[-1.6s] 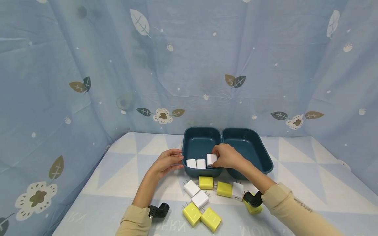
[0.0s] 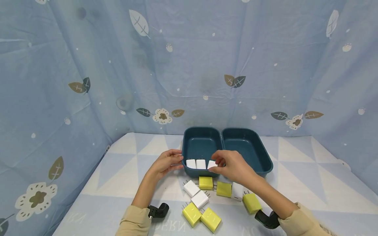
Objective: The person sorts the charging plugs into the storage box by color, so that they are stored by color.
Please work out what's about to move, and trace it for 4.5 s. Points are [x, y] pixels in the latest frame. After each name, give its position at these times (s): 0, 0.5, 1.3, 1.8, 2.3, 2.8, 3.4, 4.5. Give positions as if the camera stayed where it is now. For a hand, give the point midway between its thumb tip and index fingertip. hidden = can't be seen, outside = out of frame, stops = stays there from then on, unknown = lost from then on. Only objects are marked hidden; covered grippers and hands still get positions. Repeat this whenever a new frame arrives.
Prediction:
right hand: [209, 167] [202, 186] [198, 202] stops

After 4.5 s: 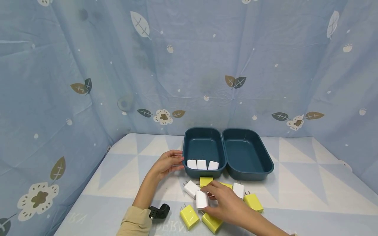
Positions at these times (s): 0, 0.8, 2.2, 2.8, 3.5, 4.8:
white charging plug: [201, 200] [202, 199] [208, 178] [208, 157] [200, 150] [192, 153]
right hand: [199, 202] [201, 201] [208, 180] [208, 158] [199, 150] [191, 152]

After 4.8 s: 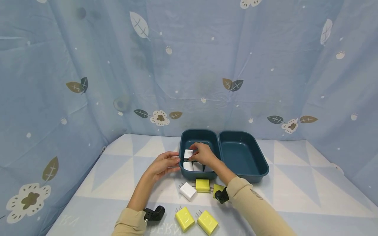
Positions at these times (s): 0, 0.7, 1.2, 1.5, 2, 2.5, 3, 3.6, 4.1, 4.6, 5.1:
right hand: [188, 154] [188, 156] [188, 170] [186, 183] [185, 192] [184, 193] [185, 193] [185, 191] [185, 193] [187, 193] [192, 195]

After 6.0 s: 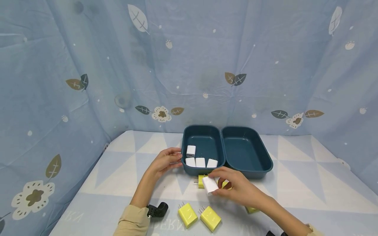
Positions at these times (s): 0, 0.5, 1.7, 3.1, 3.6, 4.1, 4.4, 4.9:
white charging plug: [210, 185] [213, 172] [207, 149] [200, 150] stops
right hand: [208, 186] [212, 173] [205, 149] [201, 149] [204, 157] [217, 166] [226, 175] [237, 189]

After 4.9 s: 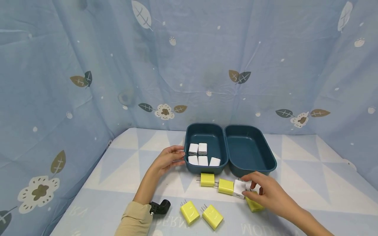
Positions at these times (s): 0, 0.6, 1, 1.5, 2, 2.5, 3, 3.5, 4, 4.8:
white charging plug: [239, 188] [239, 188] [239, 188] [239, 187] [240, 188] [241, 185] [239, 182] [238, 177] [231, 165] [218, 146]
right hand: [239, 188] [237, 192] [236, 192] [237, 191] [239, 191] [240, 190] [238, 187] [237, 182] [232, 168] [219, 148]

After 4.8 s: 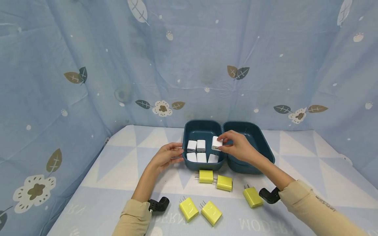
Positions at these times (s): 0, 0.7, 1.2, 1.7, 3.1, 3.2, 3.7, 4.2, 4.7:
right hand: [217, 145] [211, 141] [210, 143] [211, 144] [246, 175] [247, 179] [251, 202] [248, 201] [248, 200]

